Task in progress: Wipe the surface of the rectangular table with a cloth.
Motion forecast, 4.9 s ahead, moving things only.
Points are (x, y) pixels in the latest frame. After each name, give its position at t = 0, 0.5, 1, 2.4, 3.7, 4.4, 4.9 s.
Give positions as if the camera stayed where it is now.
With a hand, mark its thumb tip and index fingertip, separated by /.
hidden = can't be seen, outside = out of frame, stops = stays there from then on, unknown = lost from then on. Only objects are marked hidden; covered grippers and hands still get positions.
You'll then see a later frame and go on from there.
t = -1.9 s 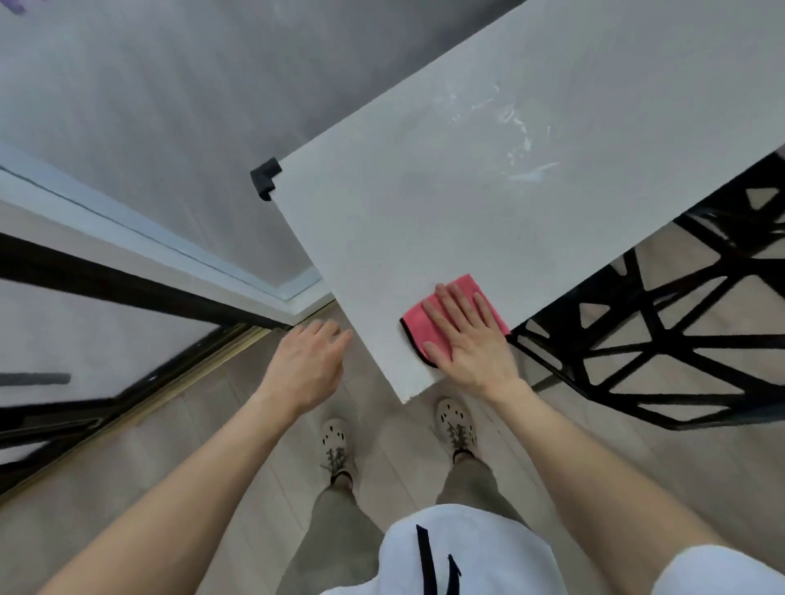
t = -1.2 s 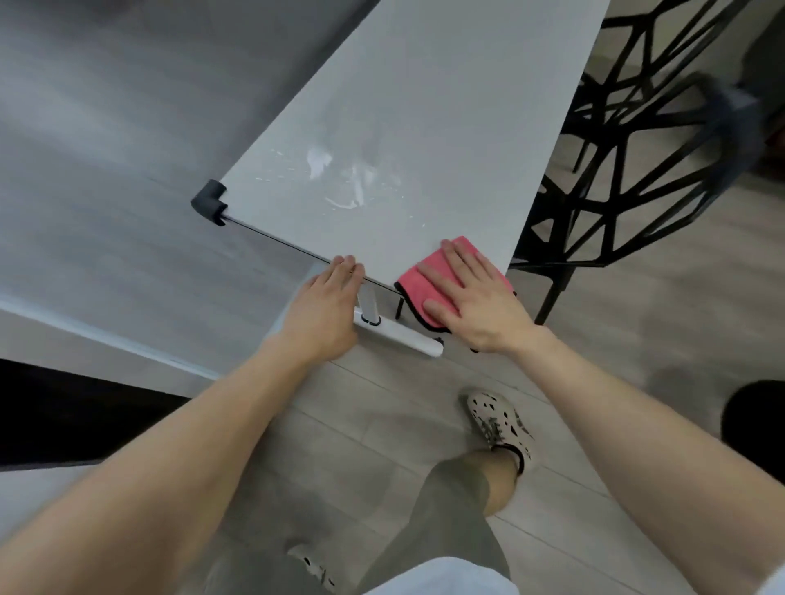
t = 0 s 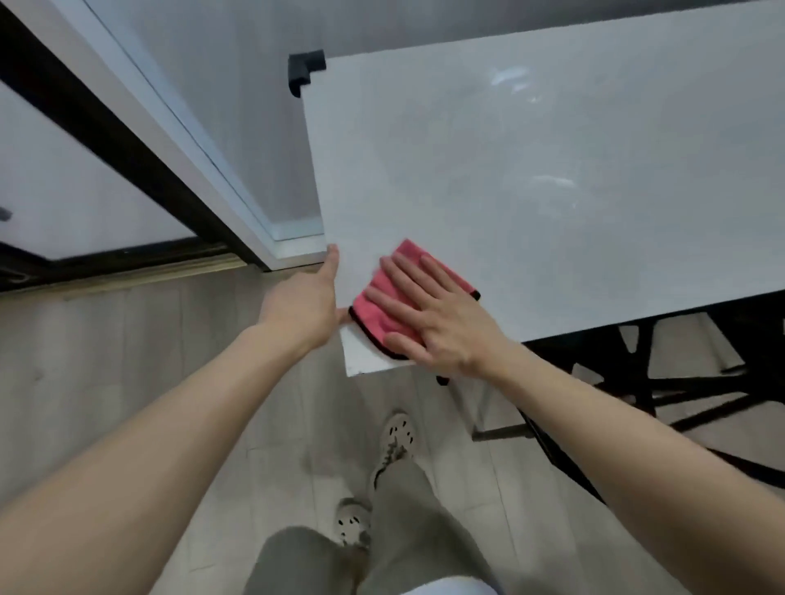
pink cloth with black trim: (411, 299) (407, 322) (433, 257) (354, 120) (479, 72) (358, 74) (368, 106)
left hand: (355, 307)/(332, 240) (354, 301)/(329, 239) (350, 305)/(326, 238) (355, 305)/(323, 235) (348, 187)/(329, 104) (357, 180)/(336, 101) (356, 182)/(335, 106)
right hand: (387, 332)/(371, 283) (396, 364)/(366, 316) (422, 292)/(390, 249) (326, 134)/(316, 103) (448, 70)/(466, 44) (331, 79)/(338, 49) (347, 112)/(351, 81)

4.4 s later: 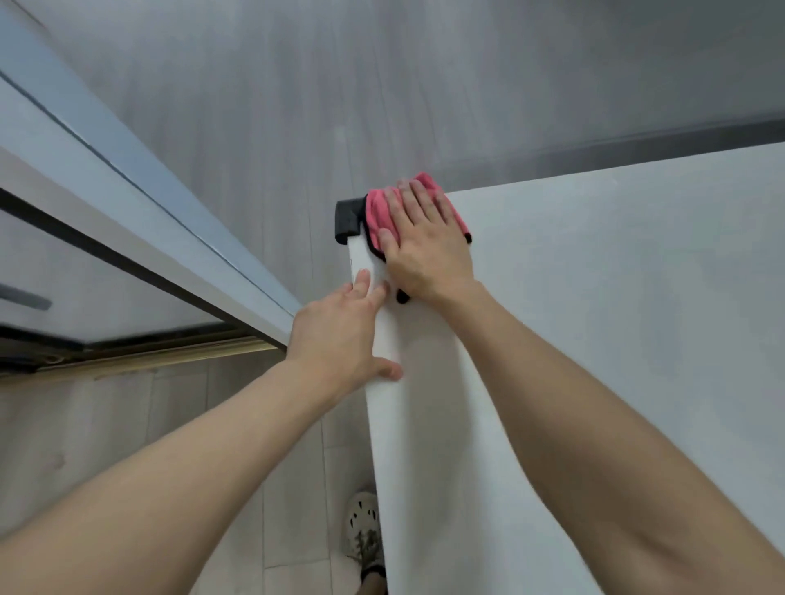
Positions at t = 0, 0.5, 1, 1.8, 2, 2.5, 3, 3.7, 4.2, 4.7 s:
pink cloth with black trim: (415, 220) (427, 263) (456, 326) (399, 259) (414, 369) (429, 530) outside (464, 477) (469, 528) (516, 524)
left hand: (413, 364)/(390, 263) (412, 364)/(388, 267) (334, 246)/(339, 202) (348, 230)/(345, 224) (347, 223)/(340, 221) (353, 294)/(381, 275) (369, 318)/(381, 309) (394, 337)/(402, 315) (412, 379)/(406, 346) (425, 389)/(411, 356)
right hand: (384, 229)/(392, 190) (402, 273)/(407, 231) (426, 330)/(427, 298) (355, 256)/(379, 223) (374, 356)/(413, 327) (410, 485)/(468, 484) (454, 560)/(517, 563) (410, 440)/(468, 414) (409, 541)/(424, 476) (468, 552)/(463, 485)

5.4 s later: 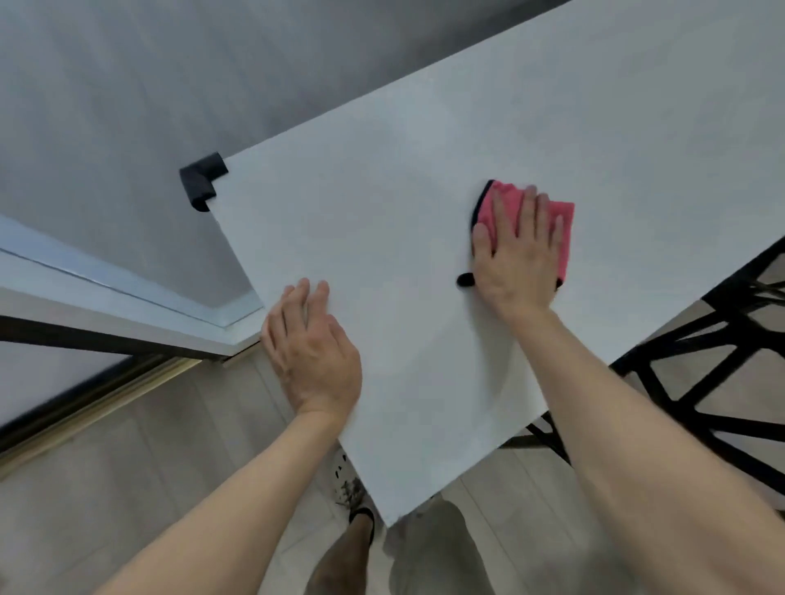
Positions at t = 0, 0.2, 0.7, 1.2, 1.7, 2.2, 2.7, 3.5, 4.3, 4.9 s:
pink cloth with black trim: (522, 233) (370, 330) (390, 204) (464, 85) (453, 83) (425, 162) (520, 267) (553, 290) (587, 215) (662, 135)
left hand: (322, 321)/(322, 290) (279, 274)/(289, 264) (286, 205)/(277, 179) (287, 204)/(268, 171) (286, 209)/(268, 175) (303, 192)/(292, 155) (453, 193)/(464, 169) (505, 217)/(510, 193) stops
right hand: (477, 223)/(497, 185) (337, 372)/(313, 328) (371, 234)/(350, 193) (428, 90)/(437, 62) (414, 75)/(428, 51) (384, 169)/(395, 133) (480, 271)/(496, 231) (523, 312)/(516, 269) (561, 237)/(546, 202) (628, 143)/(635, 110)

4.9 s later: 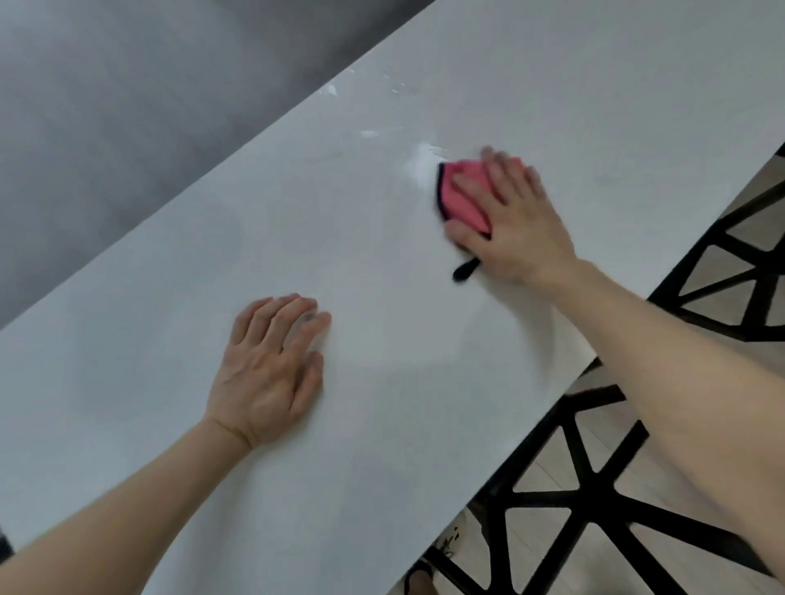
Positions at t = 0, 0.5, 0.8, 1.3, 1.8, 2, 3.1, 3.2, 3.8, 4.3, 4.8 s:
pink cloth with black trim: (486, 202) (509, 152) (413, 149) (369, 106) (248, 171) (389, 93) (119, 304) (255, 190) (367, 189) (412, 293) (373, 506)
left hand: (314, 350)/(318, 313) (255, 272)/(252, 252) (232, 235)/(212, 205) (229, 237)/(185, 201) (232, 235)/(188, 198) (228, 231)/(191, 196) (102, 490)/(73, 464) (99, 493)/(70, 468) (102, 486)/(74, 463) (86, 555)/(84, 519) outside
right hand: (445, 223)/(454, 174) (461, 149)/(498, 118) (389, 165)/(392, 125) (331, 114)/(344, 77) (244, 206)/(227, 175) (352, 95)/(379, 66) (109, 343)/(87, 300) (225, 219)/(234, 175) (334, 209)/(347, 165) (378, 318)/(391, 260) (339, 543)/(345, 457)

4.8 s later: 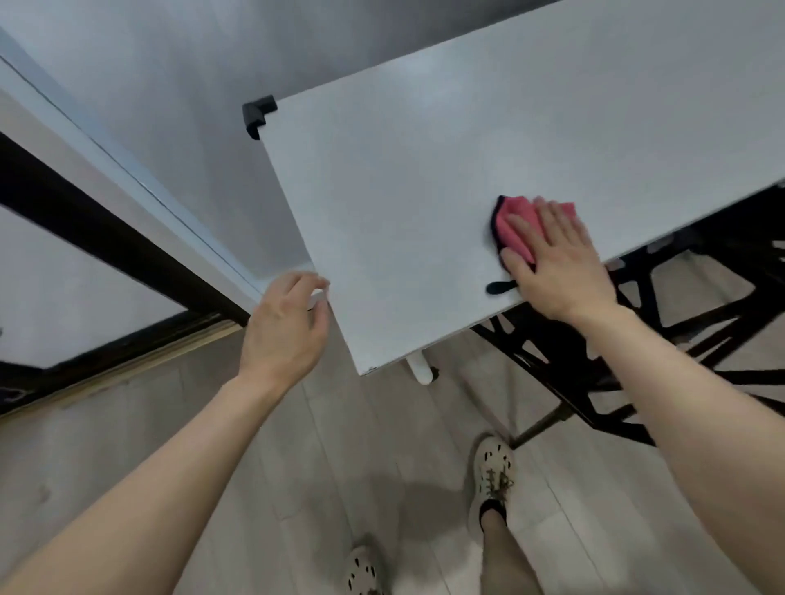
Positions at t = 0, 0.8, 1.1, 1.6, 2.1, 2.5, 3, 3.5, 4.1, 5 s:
pink cloth with black trim: (536, 236) (277, 147) (291, 173) (411, 323) (658, 182) (662, 153) (695, 159) (759, 125) (757, 37) (698, 25)
left hand: (321, 299)/(327, 286) (305, 292)/(310, 284) (323, 325)/(326, 304) (369, 418)/(380, 407) (581, 291)/(578, 276) (658, 218)/(605, 156) (662, 221)/(607, 167) (728, 163)/(675, 90) (736, 146)/(668, 80) (668, 99)/(616, 40)
right hand: (509, 246)/(518, 208) (264, 171)/(254, 144) (281, 198)/(269, 170) (397, 354)/(382, 308) (638, 204)/(626, 165) (641, 170)/(622, 137) (677, 169)/(650, 148) (758, 144)/(720, 119) (744, 43)/(720, 27) (673, 36)/(663, 13)

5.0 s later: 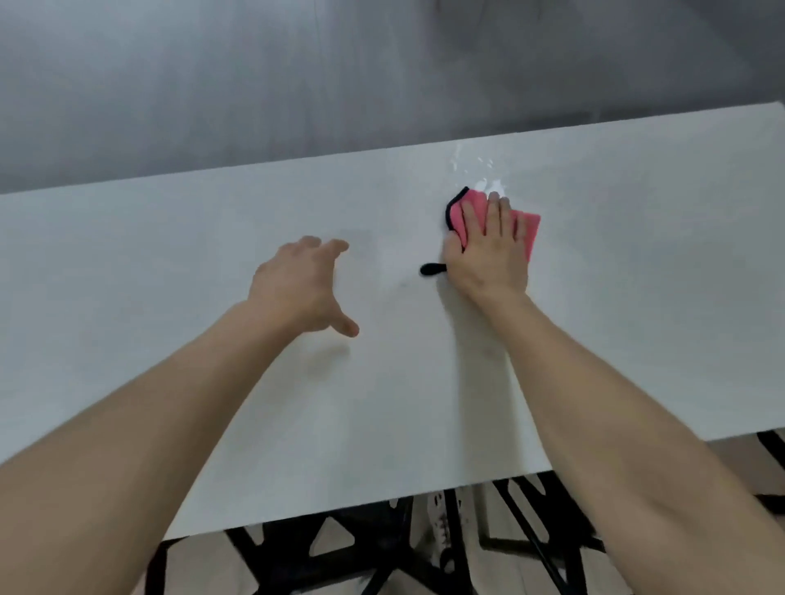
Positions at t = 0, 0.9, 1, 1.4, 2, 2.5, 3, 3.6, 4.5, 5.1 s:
pink cloth with black trim: (492, 228) (407, 177) (397, 196) (386, 175) (420, 173) (500, 174) (480, 177) (421, 320) (582, 397) outside
left hand: (365, 333)/(345, 238) (366, 308)/(362, 203) (367, 305)/(361, 201) (366, 304)/(364, 195) (363, 305)/(352, 194) (364, 303)/(353, 193) (366, 304)/(354, 192) (367, 302)/(353, 199) (528, 338)/(521, 321) (620, 444)/(567, 308)
right hand: (452, 235)/(465, 200) (386, 193)/(384, 166) (387, 221)/(369, 195) (369, 189)/(357, 167) (418, 137)/(433, 130) (474, 155)/(517, 143) (450, 158)/(492, 145) (383, 338)/(381, 285) (552, 412)/(544, 351) (773, 318)/outside

